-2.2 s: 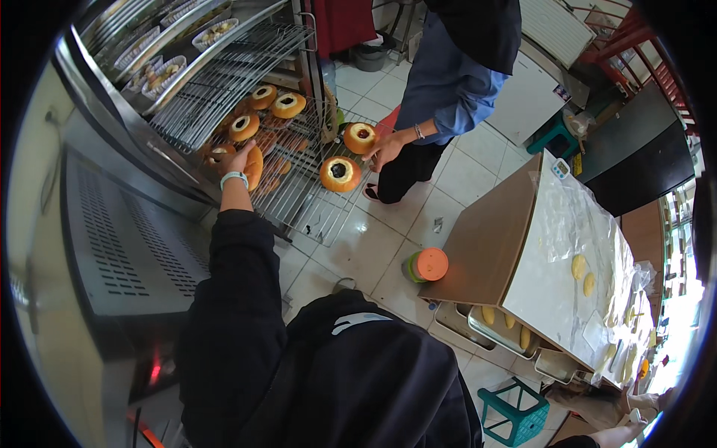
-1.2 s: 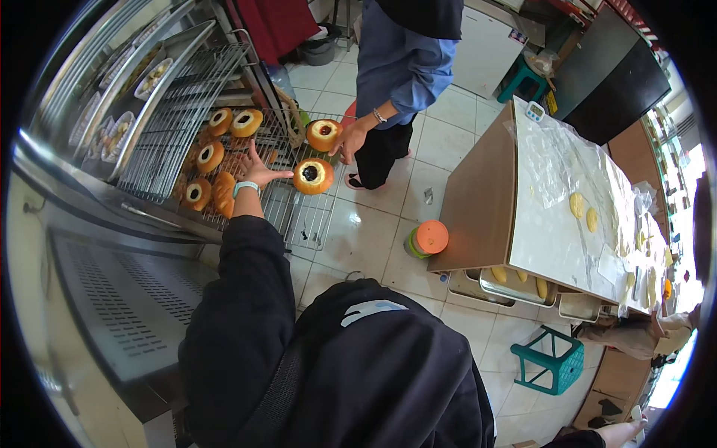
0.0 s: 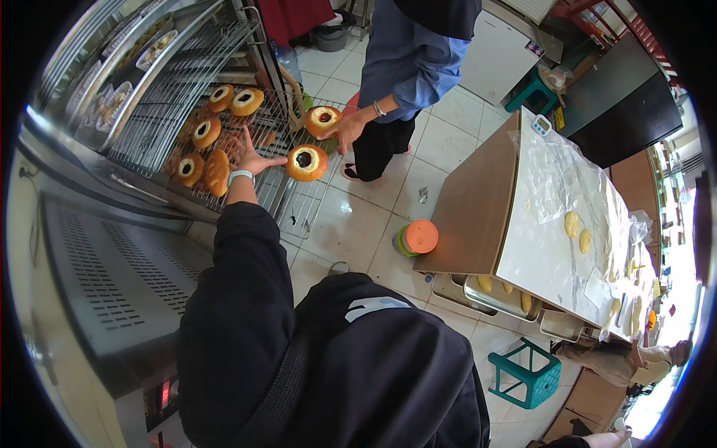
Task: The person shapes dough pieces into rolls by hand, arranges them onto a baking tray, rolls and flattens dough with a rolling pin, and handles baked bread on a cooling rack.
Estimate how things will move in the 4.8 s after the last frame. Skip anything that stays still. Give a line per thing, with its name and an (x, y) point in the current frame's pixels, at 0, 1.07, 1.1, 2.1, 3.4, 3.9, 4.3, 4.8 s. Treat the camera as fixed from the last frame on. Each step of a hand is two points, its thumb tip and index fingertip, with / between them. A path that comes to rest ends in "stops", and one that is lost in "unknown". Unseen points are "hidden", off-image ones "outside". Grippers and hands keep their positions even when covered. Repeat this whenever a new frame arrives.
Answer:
white rolling pin: (622, 429) (609, 440) (610, 440) (544, 345) (516, 215) (511, 210) (516, 211) (519, 214)
left hand: (285, 156)/(243, 124) (295, 147)/(246, 145) (285, 144)/(239, 151) (515, 361)/(521, 350) (518, 238)/(509, 246) (514, 231)/(505, 239) (515, 233)/(505, 240) (519, 235)/(509, 242)
right hand: (619, 433)/(620, 417) (607, 437)/(609, 426) (608, 436)/(609, 425) (536, 341)/(534, 336) (546, 229)/(555, 210) (551, 259)/(558, 239) (546, 268)/(553, 252) unknown

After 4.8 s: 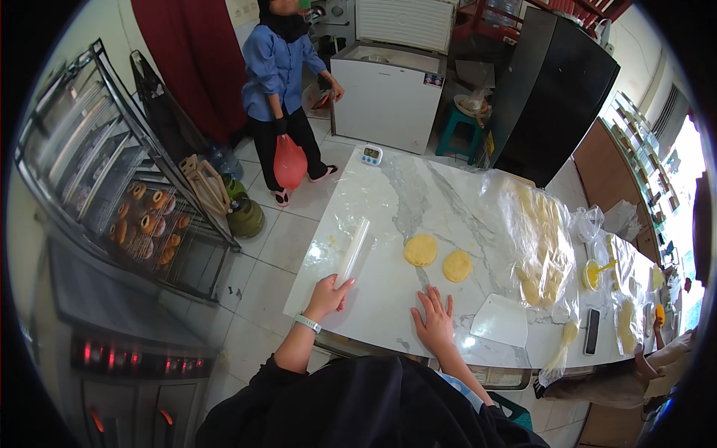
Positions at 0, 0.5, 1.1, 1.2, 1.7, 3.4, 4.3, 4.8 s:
white rolling pin: (351, 255) (352, 256) (353, 254) (352, 257) (354, 256) (354, 257) (365, 268) (369, 262)
left hand: (352, 278)/(346, 287) (353, 279)/(347, 288) (352, 277)/(346, 287) (352, 278)/(346, 288) (354, 278)/(347, 288) (353, 280)/(347, 289) (357, 290)/(343, 281) (353, 280)/(348, 262)

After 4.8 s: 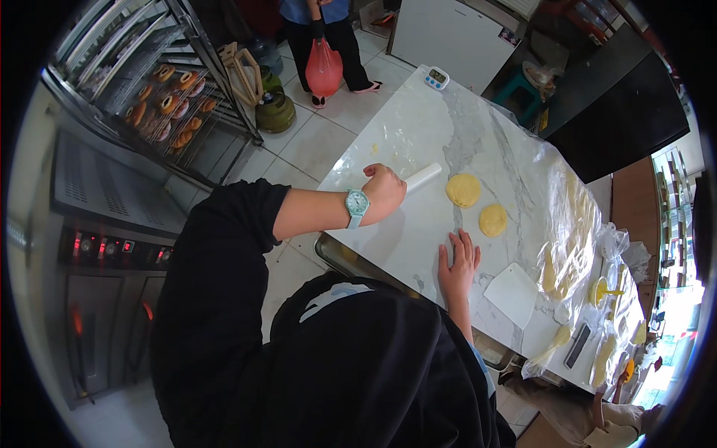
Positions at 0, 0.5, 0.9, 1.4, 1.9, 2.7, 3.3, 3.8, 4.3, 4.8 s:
white rolling pin: (408, 185) (410, 187) (413, 186) (404, 191) (400, 176) (399, 174) (393, 173) (391, 173) (389, 172) (394, 179)
left hand: (385, 198)/(386, 178) (393, 187)/(396, 170) (395, 188)/(399, 171) (397, 206)/(384, 192) (395, 193)/(380, 185) (391, 194)/(380, 179) (386, 192)/(373, 176) (383, 190)/(371, 176) (379, 194)/(367, 168) (464, 222)/(489, 203)

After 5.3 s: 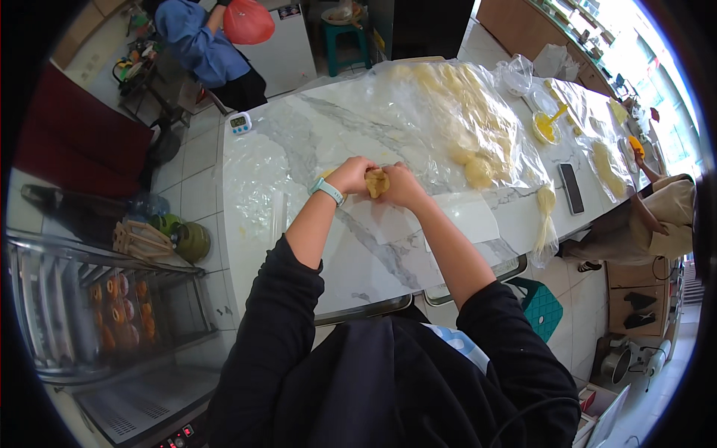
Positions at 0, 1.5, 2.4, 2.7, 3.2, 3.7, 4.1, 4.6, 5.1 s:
round yellow dough piece: (376, 183) (361, 247) (362, 250) (358, 244) (347, 253) (354, 246) (322, 264) (313, 289) (330, 326)
left hand: (368, 190)/(379, 169) (357, 256)/(359, 229) (361, 247)/(361, 242) (358, 243)/(356, 236) (349, 248)/(346, 243) (338, 242)/(344, 232) (309, 237)/(329, 232) (313, 256)/(326, 264) (320, 293)/(339, 286)
right hand: (378, 198)/(379, 171) (372, 248)/(364, 235) (372, 246)/(367, 241) (368, 248)/(366, 243) (359, 249)/(355, 246) (360, 246)/(359, 243) (329, 255)/(327, 247) (322, 285)/(319, 276) (335, 321)/(332, 308)

